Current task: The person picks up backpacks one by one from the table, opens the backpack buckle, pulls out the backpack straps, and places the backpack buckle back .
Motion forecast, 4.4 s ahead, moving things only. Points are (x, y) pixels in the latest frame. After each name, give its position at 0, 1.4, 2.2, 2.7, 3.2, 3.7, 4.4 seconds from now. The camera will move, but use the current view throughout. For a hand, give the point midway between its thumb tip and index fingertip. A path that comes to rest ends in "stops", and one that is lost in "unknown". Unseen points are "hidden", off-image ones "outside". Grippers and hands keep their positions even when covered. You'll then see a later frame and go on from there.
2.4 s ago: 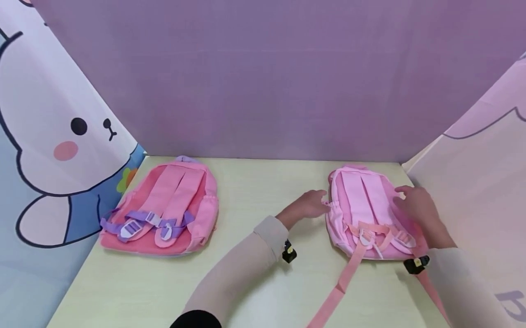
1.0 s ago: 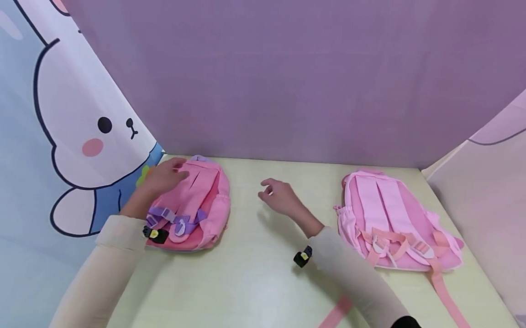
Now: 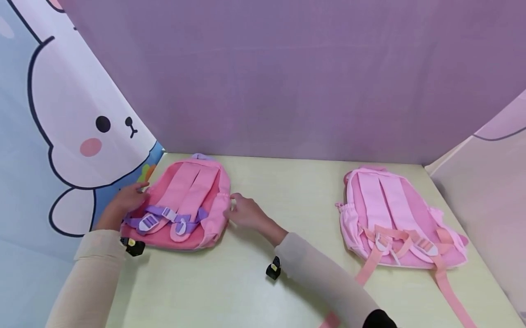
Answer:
coral pink backpack with purple straps: (182, 204) (185, 204) (195, 204) (204, 205) (214, 205) (227, 207) (246, 211)
left hand: (145, 189) (149, 192) (159, 194) (168, 195) (177, 195) (190, 197) (208, 199)
right hand: (225, 203) (227, 205) (238, 205) (248, 205) (257, 206) (271, 208) (292, 210)

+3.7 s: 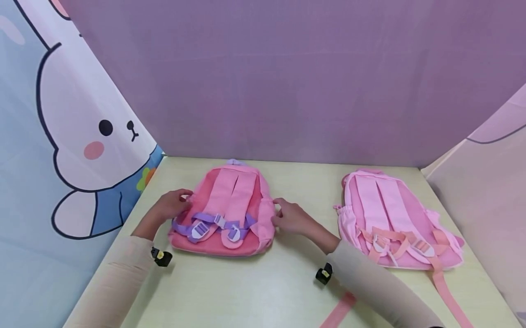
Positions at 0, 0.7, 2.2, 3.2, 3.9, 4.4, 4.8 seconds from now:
coral pink backpack with purple straps: (227, 210) (246, 213) (283, 213) stops
left hand: (190, 199) (208, 202) (241, 207) (278, 225) (280, 227) (278, 223) (278, 221)
right hand: (270, 210) (291, 212) (326, 206) (287, 224) (282, 230) (285, 228) (284, 226)

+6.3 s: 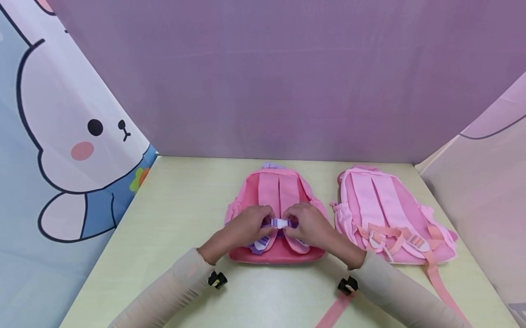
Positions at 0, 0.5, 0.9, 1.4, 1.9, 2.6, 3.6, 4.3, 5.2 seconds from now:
left hand: (274, 227) (273, 228) (272, 227) (270, 226) (268, 223) stops

